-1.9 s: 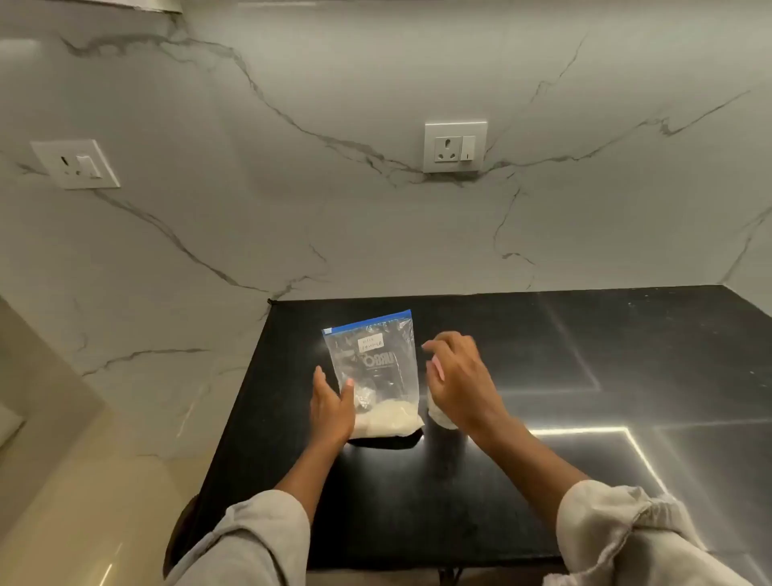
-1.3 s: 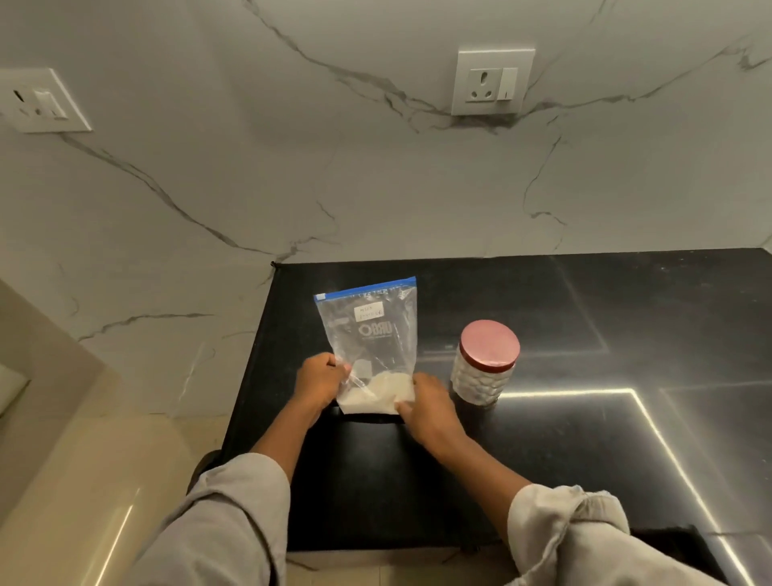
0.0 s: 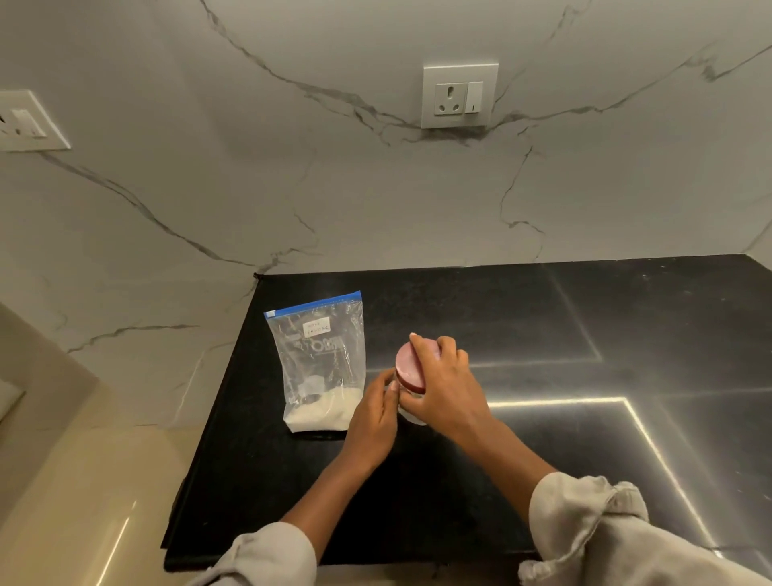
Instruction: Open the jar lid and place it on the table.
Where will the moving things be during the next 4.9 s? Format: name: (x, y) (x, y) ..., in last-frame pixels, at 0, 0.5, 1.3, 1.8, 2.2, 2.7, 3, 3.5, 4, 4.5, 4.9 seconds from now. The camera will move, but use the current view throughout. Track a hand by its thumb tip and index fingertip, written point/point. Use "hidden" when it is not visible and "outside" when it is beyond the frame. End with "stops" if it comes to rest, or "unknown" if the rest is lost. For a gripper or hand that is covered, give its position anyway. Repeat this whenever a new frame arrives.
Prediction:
clear textured jar: (414, 399) (412, 405) (412, 386) (419, 385) (419, 382) (424, 373) (423, 374) (407, 377) (409, 387) stops
red jar lid: (419, 365) (426, 357) (415, 345) (418, 344) (419, 343) (421, 331) (419, 331) (412, 342) (412, 350) (409, 355) (407, 342)
left hand: (395, 382)/(405, 372) (393, 371)/(436, 388) (397, 353)/(438, 372) (405, 352)/(442, 371) (401, 348)/(443, 362) (413, 344)/(450, 356) (410, 344)/(448, 357) (393, 342)/(434, 358) (394, 346)/(431, 360) (396, 350)/(432, 366) (395, 356)/(436, 368)
right hand: (394, 390)/(413, 333) (395, 366)/(432, 340) (391, 378)/(393, 306) (400, 370)/(397, 329) (410, 378)/(388, 321) (414, 362)/(399, 308) (405, 361)/(395, 308) (408, 374)/(379, 316) (393, 378)/(378, 333) (383, 369)/(377, 339) (381, 356)/(392, 314)

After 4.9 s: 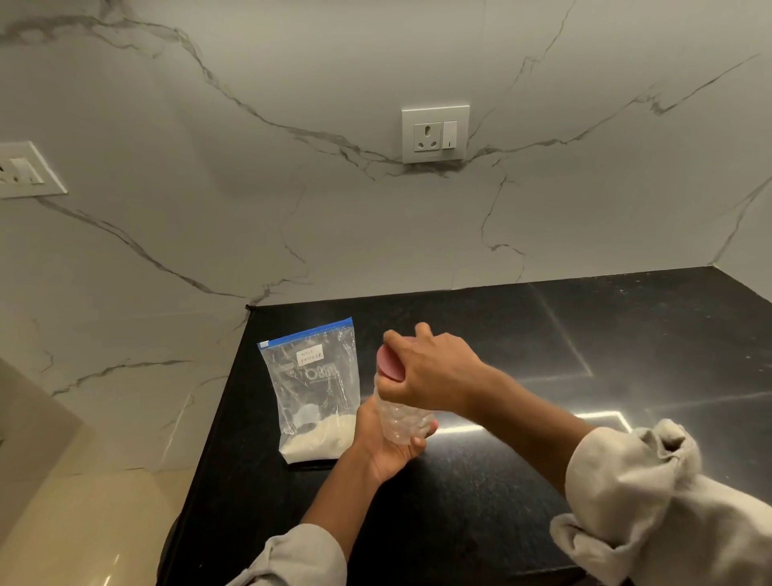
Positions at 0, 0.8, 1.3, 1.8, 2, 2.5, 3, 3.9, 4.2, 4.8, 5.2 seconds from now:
clear textured jar: (404, 414) (405, 411) (399, 396) (392, 389) (394, 395) (402, 413) (416, 412) (436, 403) (433, 402) (486, 345) (490, 346)
red jar lid: (399, 364) (414, 376) (425, 368) (464, 377) (476, 386) (493, 422) stops
left hand: (388, 379)/(429, 389) (394, 382)/(434, 398) (390, 376)/(431, 392) (381, 380)/(413, 392) (382, 388)/(412, 395) (390, 403)/(414, 409) (418, 402)/(435, 408) (419, 422)/(407, 383) (428, 433)/(408, 388) (424, 420)/(417, 386) (427, 422)/(427, 396)
right hand: (374, 379)/(383, 337) (426, 411)/(378, 360) (423, 410)/(385, 343) (445, 417)/(471, 363) (457, 415)/(486, 392) (477, 441)/(503, 439) (406, 461)/(430, 368) (418, 437)/(457, 371) (421, 435)/(451, 373) (468, 356)/(507, 328) (496, 392)/(524, 375)

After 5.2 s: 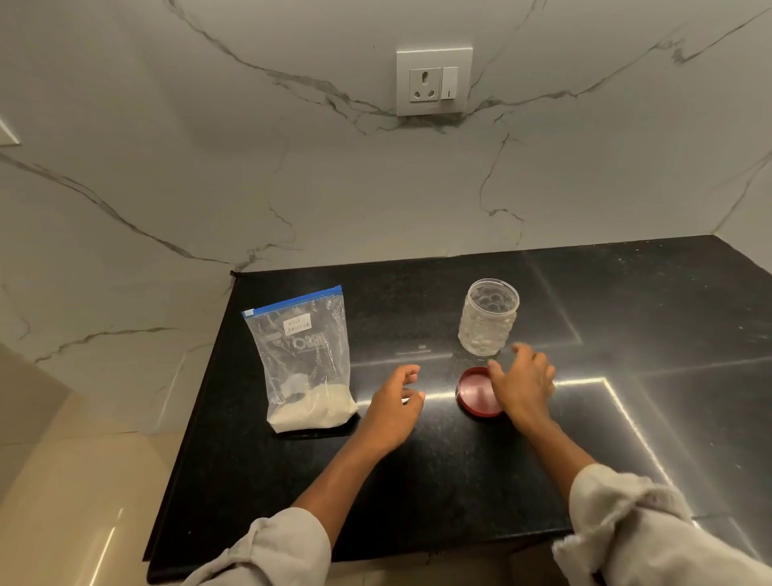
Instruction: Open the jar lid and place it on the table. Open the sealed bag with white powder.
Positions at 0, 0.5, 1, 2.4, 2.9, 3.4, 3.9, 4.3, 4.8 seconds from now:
clear zip bag of white powder: (303, 360) (303, 360) (303, 360) (413, 397) (415, 414) (414, 417) (415, 415) (417, 424) (402, 420)
red jar lid: (482, 393) (512, 386) (504, 398) stops
left hand: (419, 392)/(419, 366) (424, 400)/(429, 380) (251, 374)/(254, 369) (352, 324)/(358, 322) (359, 352)/(359, 352) (341, 364)/(353, 364) (347, 362)/(351, 363) (400, 383)/(403, 374) (409, 388)/(423, 409)
right hand: (489, 362)/(518, 345) (535, 380)/(538, 386) (362, 350)/(370, 352) (381, 311)/(379, 303) (365, 361)/(367, 350) (390, 373)/(394, 364) (491, 377)/(485, 362) (454, 397)/(450, 374) (414, 405)/(409, 401)

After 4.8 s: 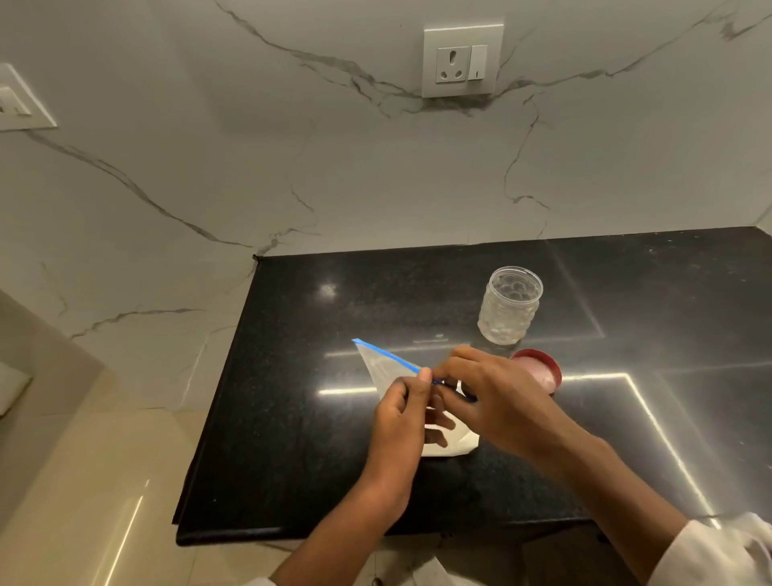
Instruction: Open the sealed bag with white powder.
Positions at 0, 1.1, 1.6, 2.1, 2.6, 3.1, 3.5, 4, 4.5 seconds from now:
clear zip bag of white powder: (422, 401) (428, 407) (432, 407) (439, 387) (435, 402) (437, 400) (439, 407) stops
left hand: (429, 371)/(443, 393) (427, 390)/(444, 397) (433, 401)/(448, 404) (414, 375)/(435, 389) (398, 443)/(419, 481) (417, 405)/(389, 458) (402, 439)/(406, 490) (407, 446)/(411, 496) (411, 431)/(414, 482)
right hand: (434, 388)/(429, 384) (438, 404)/(435, 387) (447, 387)/(445, 385) (457, 322)/(458, 328) (469, 355)/(472, 357) (452, 375)/(454, 377) (463, 358)/(465, 360) (459, 359)/(460, 357) (454, 361)/(455, 360)

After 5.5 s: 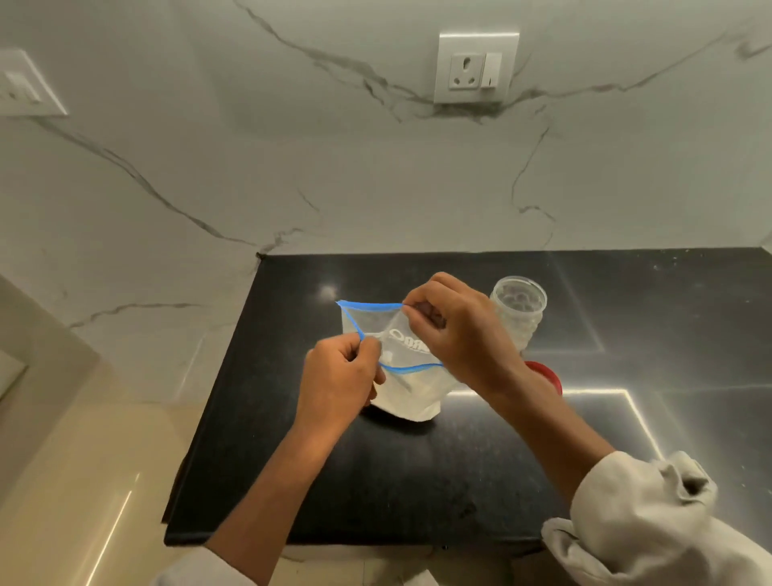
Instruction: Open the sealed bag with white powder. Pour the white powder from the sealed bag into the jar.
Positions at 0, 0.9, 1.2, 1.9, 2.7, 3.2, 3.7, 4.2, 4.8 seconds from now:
clear zip bag of white powder: (404, 362) (361, 332) (361, 332) (361, 332) (361, 332) (361, 332) (364, 343) (408, 345) (446, 310)
clear textured jar: (515, 314) (515, 314) (516, 310) (448, 379) (440, 419) stops
left hand: (372, 339)/(378, 372) (522, 308)/(516, 307) (493, 318)/(506, 295) (429, 404)/(442, 398) (439, 442)/(448, 421) (350, 261)/(325, 296) (372, 331)/(390, 316) (429, 295)/(424, 294) (486, 247)/(478, 243)
right hand: (412, 308)/(412, 310) (559, 318)/(554, 315) (533, 368)/(532, 363) (437, 422)/(462, 360) (439, 464)/(458, 408) (467, 350)/(459, 340) (380, 328)/(382, 337) (424, 305)/(422, 308) (491, 357)/(480, 336)

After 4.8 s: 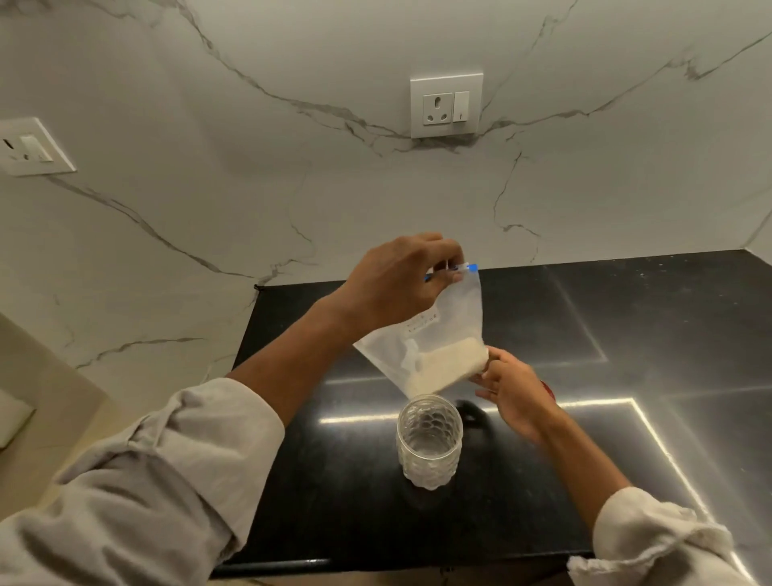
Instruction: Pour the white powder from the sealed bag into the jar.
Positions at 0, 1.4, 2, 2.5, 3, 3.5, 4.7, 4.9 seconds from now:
clear zip bag of white powder: (431, 330) (486, 320) (504, 329) (517, 320) (475, 309) (477, 311) (501, 325) (510, 329)
left hand: (459, 269)/(453, 265) (473, 245)/(466, 252) (459, 265)/(452, 269) (525, 239)/(521, 242) (487, 229)/(484, 232) (438, 241)/(438, 246) (472, 257)/(468, 266) (463, 274)/(461, 279)
right hand: (481, 372)/(469, 352) (569, 326)/(536, 325) (588, 315)/(562, 309) (597, 351)/(568, 327) (538, 359)/(531, 342) (576, 323)/(571, 323) (567, 328)/(556, 320) (581, 325)/(569, 317)

